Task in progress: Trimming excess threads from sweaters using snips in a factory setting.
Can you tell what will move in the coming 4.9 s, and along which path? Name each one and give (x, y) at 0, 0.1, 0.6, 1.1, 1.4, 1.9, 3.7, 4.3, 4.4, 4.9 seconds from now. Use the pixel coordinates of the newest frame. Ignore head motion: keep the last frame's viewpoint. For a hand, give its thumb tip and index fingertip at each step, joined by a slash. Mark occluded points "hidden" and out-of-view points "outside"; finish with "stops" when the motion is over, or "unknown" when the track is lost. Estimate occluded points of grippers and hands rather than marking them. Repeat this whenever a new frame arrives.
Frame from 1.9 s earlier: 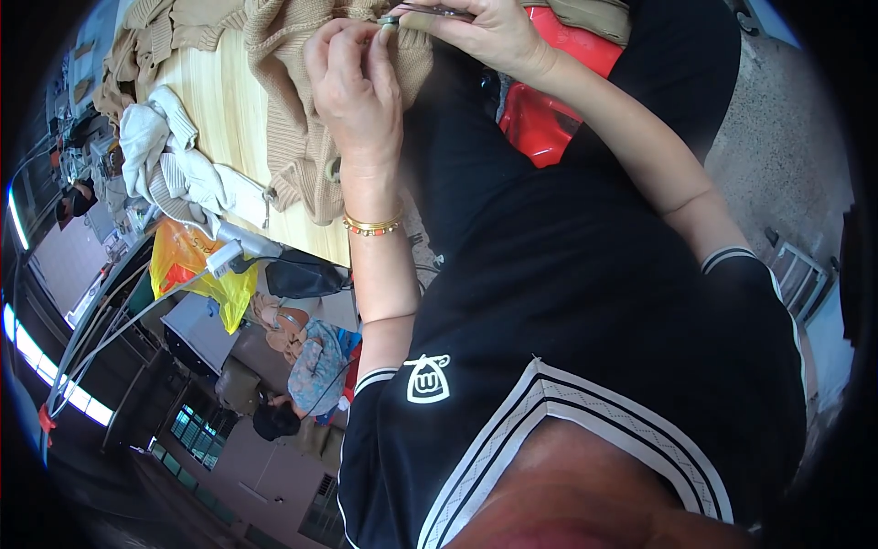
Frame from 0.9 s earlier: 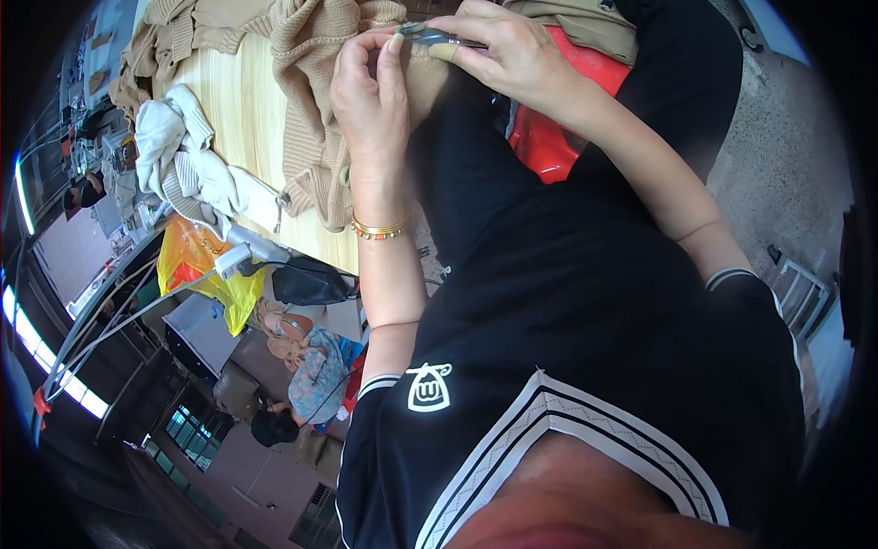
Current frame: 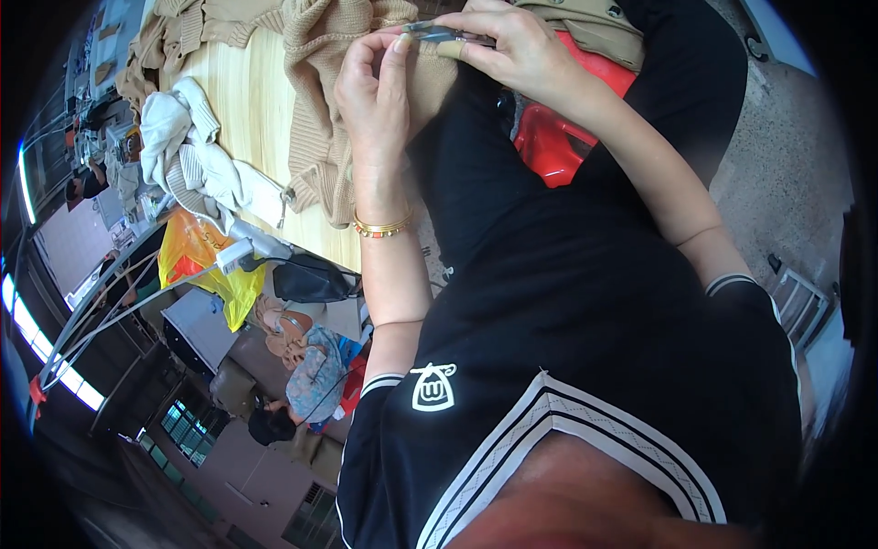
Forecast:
tan knit cardigan: (318, 96) (317, 96) (319, 96) (318, 99) (318, 92) (318, 92) (380, 121) (410, 132) (410, 134) (380, 123)
metal thread snips: (442, 34) (440, 34) (438, 32) (434, 31) (439, 32) (442, 35) (527, 87) (573, 65) (577, 58) (584, 37)
left hand: (398, 37)/(400, 38) (398, 38)/(401, 36) (397, 39)/(406, 38) (399, 40)/(405, 38) (388, 42)/(392, 33) (387, 41)/(391, 31) (337, 209)/(333, 198) (402, 196)/(403, 192) (399, 205)/(400, 198) (373, 206)/(354, 199)
right hand: (446, 42)/(434, 24) (447, 42)/(435, 21) (448, 45)/(431, 23) (446, 39)/(435, 20) (445, 44)/(434, 27) (452, 42)/(436, 22) (508, 81)/(502, 76) (551, 54)/(536, 44) (555, 49)/(540, 38) (567, 33)/(558, 23)

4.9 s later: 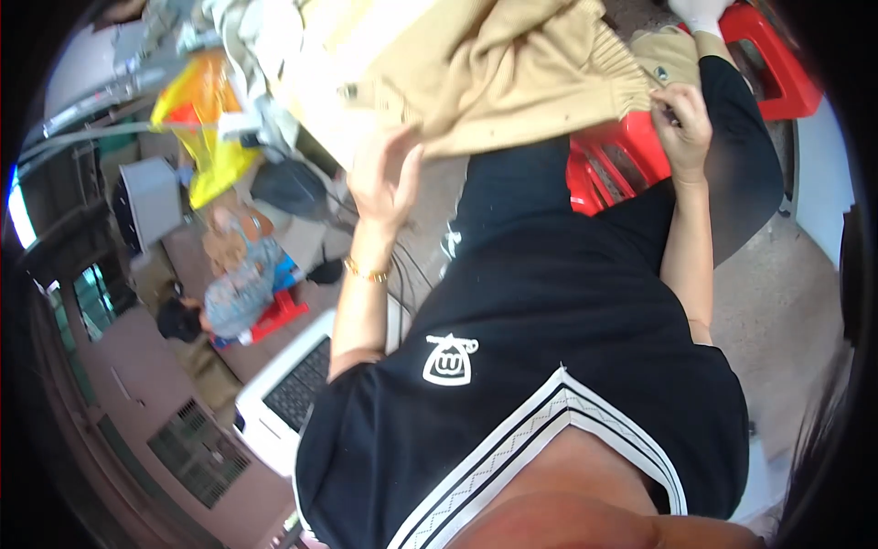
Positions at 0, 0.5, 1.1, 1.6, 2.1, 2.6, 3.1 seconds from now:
tan knit cardigan: (473, 75) (524, 33) hidden (417, 42) (440, 22) outside hidden
metal thread snips: (668, 114) (610, 83) (610, 90) (603, 89) stops
left hand: (422, 141)/(411, 125) (539, 6)/outside unknown
right hand: (655, 103)/(657, 92) (640, 103)/(634, 61) (633, 99)/(626, 63) (637, 107)/(627, 72) (636, 106)/(624, 77) (635, 109)/(625, 85) (635, 108)/(623, 84)

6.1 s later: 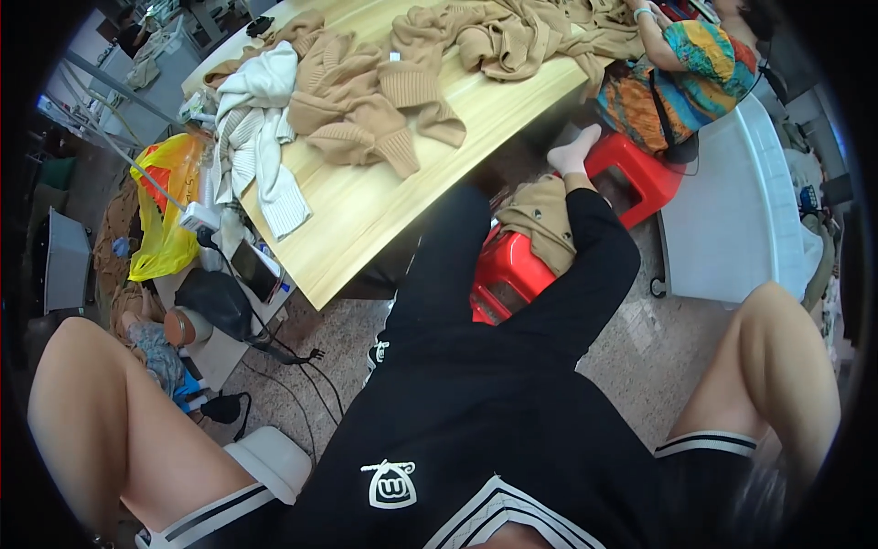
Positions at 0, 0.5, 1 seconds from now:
right hand: (586, 267)/(614, 254) (554, 130)/(590, 115) (552, 145)/(597, 121)

